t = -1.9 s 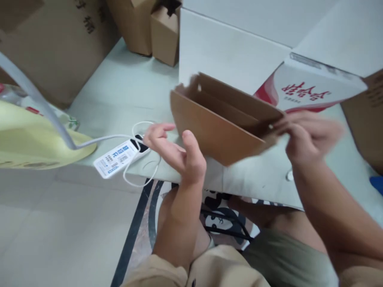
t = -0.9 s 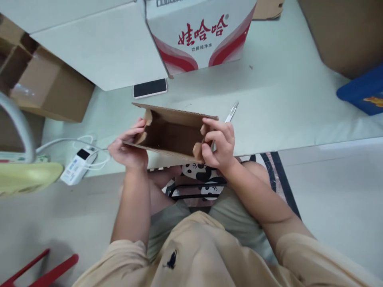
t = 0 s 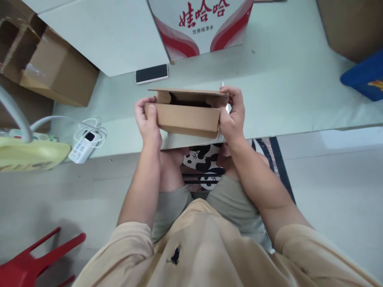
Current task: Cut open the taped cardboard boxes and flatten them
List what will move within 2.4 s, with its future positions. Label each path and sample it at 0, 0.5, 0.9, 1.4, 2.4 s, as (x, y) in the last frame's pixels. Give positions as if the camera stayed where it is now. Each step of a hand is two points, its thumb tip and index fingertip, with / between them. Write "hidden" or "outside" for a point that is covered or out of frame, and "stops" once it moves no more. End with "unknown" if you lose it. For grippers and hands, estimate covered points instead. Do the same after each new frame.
small brown cardboard box: (189, 113) (190, 112) (180, 99) (197, 94) (195, 118)
white utility knife: (224, 88) (224, 88) hidden hidden (224, 99)
left hand: (147, 107)/(150, 102) (162, 104)/(163, 99) (138, 107)/(138, 101) unknown
right hand: (221, 103)/(218, 93) (224, 102)/(212, 104) (215, 103)/(215, 85) (217, 116)/(215, 84) (222, 115)/(222, 107)

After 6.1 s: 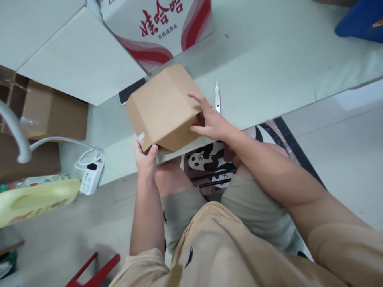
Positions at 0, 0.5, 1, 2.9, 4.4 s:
small brown cardboard box: (165, 109) (167, 114) (158, 142) outside hidden
small brown cardboard box: (53, 112) (53, 112) (53, 112) (53, 112) (45, 130)
left hand: (155, 147)/(142, 134) (137, 146)/(137, 143) (122, 147)/(131, 144) (127, 116)/(127, 120) (94, 146)/(93, 150)
right hand: (191, 129)/(185, 94) (193, 111)/(188, 107) (195, 119)/(187, 106) (240, 9)/(266, 9) (33, 128)/(42, 116)

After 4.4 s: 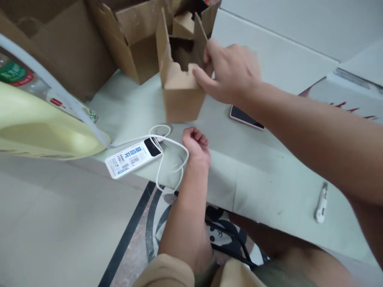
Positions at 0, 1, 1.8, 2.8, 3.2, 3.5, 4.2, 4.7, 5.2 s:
small brown cardboard box: (182, 73) (311, 194) (324, 190) (334, 163) (318, 173) (338, 180) (329, 186) stops
white utility knife: (322, 203) (322, 203) (322, 203) (322, 203) (322, 203) (322, 203) (323, 197) (362, 204) outside
left hand: (194, 129)/(193, 135) (299, 166)/(296, 138) (302, 169)/(290, 164) (278, 156)/(269, 164) (283, 195)/(273, 199) (299, 179)/(289, 163) (318, 203)/(328, 185) (321, 206)/(325, 183) (323, 209)/(324, 184)
right hand: (195, 70)/(205, 65) (359, 206)/(351, 200) outside/(363, 206) (348, 236)/(354, 201) (360, 236)/(366, 221) (368, 238)/(352, 220) (328, 202)/(324, 193) (370, 215)/(359, 197) outside

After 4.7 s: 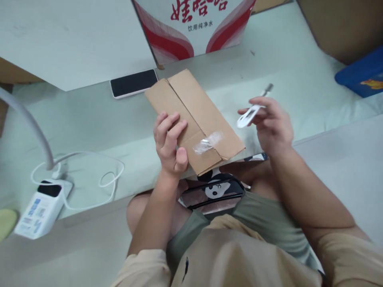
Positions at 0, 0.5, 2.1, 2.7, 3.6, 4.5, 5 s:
small brown cardboard box: (194, 122) (197, 119) (202, 124) (180, 118) (199, 102) (201, 121) (215, 106)
white utility knife: (254, 108) (252, 176) (291, 139) (244, 111) hidden hidden hidden
left hand: (182, 152)/(186, 123) (184, 154)/(187, 124) (186, 155)/(189, 128) (156, 143)/(159, 124) (162, 130)/(155, 116) (159, 127)/(154, 132) (165, 132)/(164, 114)
right hand: (255, 116)/(245, 104) (242, 183)/(231, 176) (270, 147)/(257, 135) (232, 129)/(234, 113) (227, 137)/(234, 119) (284, 97)/(269, 104) (274, 102)/(248, 108)

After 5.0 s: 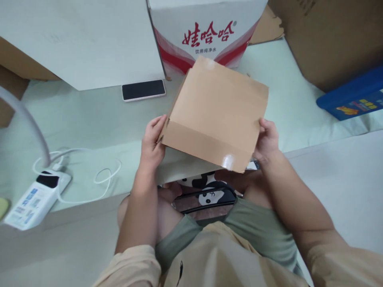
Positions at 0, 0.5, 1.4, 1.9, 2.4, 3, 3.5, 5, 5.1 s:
small brown cardboard box: (214, 116) (220, 113) (212, 133) (310, 86) (260, 41) stops
small brown cardboard box: (25, 62) (25, 62) (25, 62) (25, 62) (25, 62) (25, 62) (17, 58) (191, 138) (192, 140)
left hand: (168, 134)/(168, 119) (160, 136)/(162, 121) (150, 124)/(139, 120) (151, 125)/(148, 126) (151, 126)/(148, 126) (103, 149)/(95, 150) (89, 151)/(84, 152) (143, 136)/(128, 109) (150, 135)/(147, 116)
right hand: (262, 117)/(241, 120) (256, 128)/(249, 122) (248, 124)/(249, 123) (315, 125)/(329, 130) unknown

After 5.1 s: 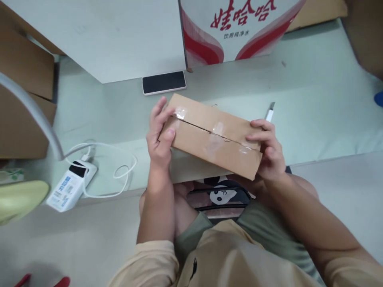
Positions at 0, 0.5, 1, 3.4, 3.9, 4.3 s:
small brown cardboard box: (212, 137) (195, 117) (233, 95) (220, 112) (221, 112) (201, 111)
white utility knife: (270, 113) (270, 113) hidden (289, 190) (311, 178) (267, 129)
left hand: (176, 133)/(171, 111) (141, 122)/(149, 113) (196, 123)/(202, 146) (212, 142)/(213, 119) (210, 143)/(210, 121) (183, 135)/(183, 121)
right hand: (266, 145)/(242, 137) (254, 140)/(243, 126) (239, 157)/(246, 122) (299, 215)/(288, 220) (297, 226)/(288, 211) (245, 140)/(249, 132)

